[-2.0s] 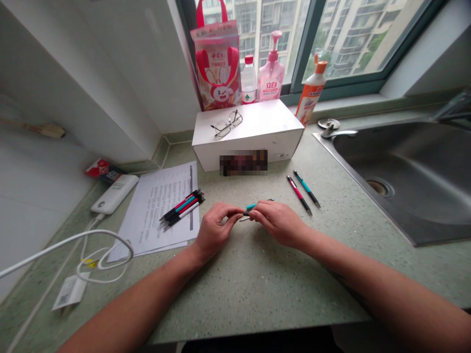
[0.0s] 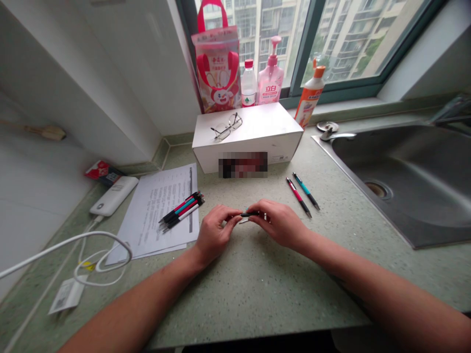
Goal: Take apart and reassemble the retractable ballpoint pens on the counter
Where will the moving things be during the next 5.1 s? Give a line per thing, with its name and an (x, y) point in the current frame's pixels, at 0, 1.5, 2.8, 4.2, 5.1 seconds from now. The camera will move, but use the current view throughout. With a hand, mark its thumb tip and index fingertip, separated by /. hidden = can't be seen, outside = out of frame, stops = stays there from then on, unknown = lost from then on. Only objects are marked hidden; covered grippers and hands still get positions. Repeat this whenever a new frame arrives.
black pen grip section: (249, 215) (250, 226) (252, 216) (250, 216) (248, 216)
right hand: (249, 217)/(248, 215) (252, 229)/(246, 225) (248, 221)/(247, 215) (249, 219)/(247, 211) (252, 212)/(252, 213)

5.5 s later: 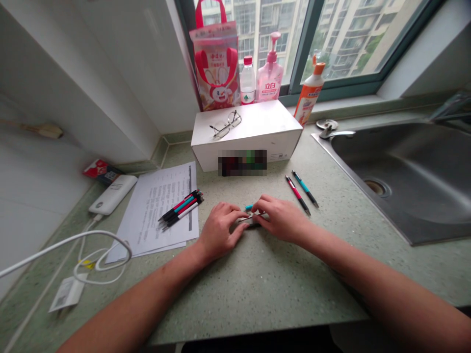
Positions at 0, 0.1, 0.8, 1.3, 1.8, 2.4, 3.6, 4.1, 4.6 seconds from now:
teal pen barrel: (252, 207) (252, 207) (252, 207) (252, 207) (252, 207) (249, 198) (248, 209) stops
left hand: (246, 224)/(249, 219) (245, 220)/(248, 215) (237, 215)/(238, 218) (238, 216)/(238, 218) (242, 217)/(243, 217) (244, 217)/(248, 214) (237, 211)/(239, 209) stops
right hand: (255, 214)/(254, 214) (255, 215)/(255, 215) (262, 211)/(263, 214) (260, 211)/(261, 213) (258, 208)/(258, 208) (256, 203)/(248, 198) (252, 212)/(245, 209) stops

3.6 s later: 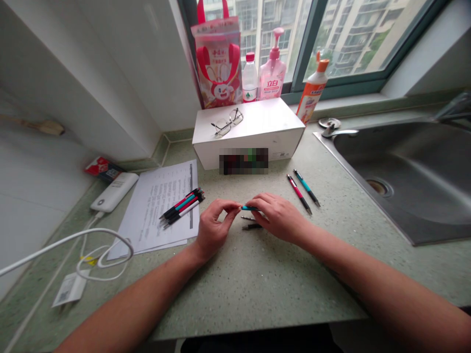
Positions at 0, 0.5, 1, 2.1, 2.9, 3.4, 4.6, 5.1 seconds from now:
teal pen barrel: (250, 208) (250, 209) (249, 210) (267, 188) (255, 198) (265, 192) (254, 198) (252, 206)
black pen grip section: (252, 227) (252, 227) (252, 227) (252, 227) (252, 227) (254, 226) (236, 201) (242, 206)
thin white ink refill: (249, 219) (249, 219) (249, 219) (255, 212) (242, 201) (254, 183) (246, 198) hidden
left hand: (238, 209)/(240, 208) (240, 211)/(242, 209) (241, 212)/(243, 209) (238, 211)/(239, 214) (229, 203)/(230, 203) (253, 230)/(252, 224) (230, 203)/(232, 201) (236, 209)/(237, 206)
right hand: (253, 211)/(246, 208) (251, 212)/(246, 209) (251, 212)/(246, 209) (268, 192)/(261, 186) (262, 197)/(253, 195) (264, 196)/(256, 186) (266, 200)/(249, 197) (254, 207)/(249, 205)

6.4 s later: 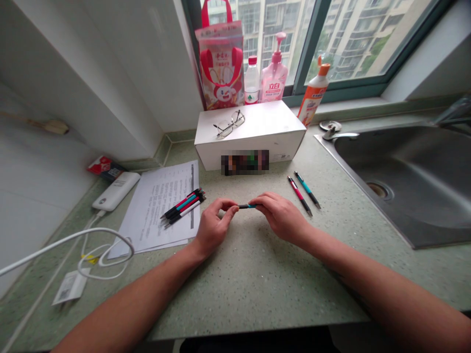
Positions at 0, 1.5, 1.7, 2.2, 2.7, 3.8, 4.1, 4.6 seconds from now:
teal pen barrel: (253, 206) (253, 206) (253, 206) (257, 202) (255, 194) (300, 175) (298, 180) hidden
right hand: (256, 206)/(249, 206) (255, 207)/(249, 206) (255, 208)/(249, 208) (255, 203)/(255, 200) (261, 190)/(258, 179) (299, 179)/(298, 175) (293, 180)/(300, 175) (283, 184)/(283, 171)

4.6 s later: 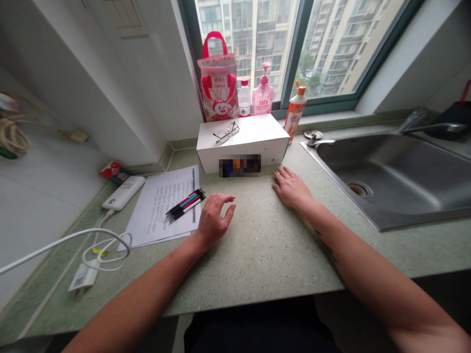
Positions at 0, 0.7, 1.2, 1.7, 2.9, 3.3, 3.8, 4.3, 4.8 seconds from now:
left hand: (233, 205)/(235, 200) (221, 197)/(221, 187) (186, 198)/(189, 200) (190, 194)/(192, 197) (235, 206)/(236, 206) stops
right hand: (273, 183)/(273, 172) (275, 182)/(272, 175) (269, 187)/(266, 177) (256, 195)/(250, 189) (247, 207)/(245, 207) (246, 208)/(245, 209) (246, 210)/(244, 207) (245, 210)/(244, 209) (246, 208)/(243, 206)

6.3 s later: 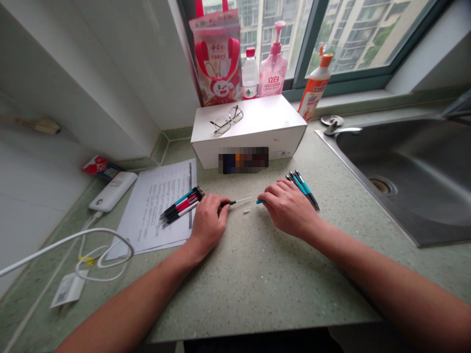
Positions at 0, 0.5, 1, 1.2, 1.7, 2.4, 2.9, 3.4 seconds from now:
teal pen barrel: (262, 201) (248, 206) (250, 202) stops
thin white ink refill: (244, 199) (242, 195) (247, 199) (250, 205) (249, 205) (254, 206) (257, 209) (254, 223)
left hand: (227, 206)/(229, 204) (224, 203)/(227, 201) (229, 205)/(231, 203) (235, 209)/(238, 207) stops
right hand: (265, 202)/(260, 202) (250, 206)/(245, 198) (260, 197)/(255, 192) (253, 206)/(251, 202) (262, 200)/(258, 202) (271, 199)/(268, 203) (273, 200)/(271, 205) (266, 219)/(267, 217)

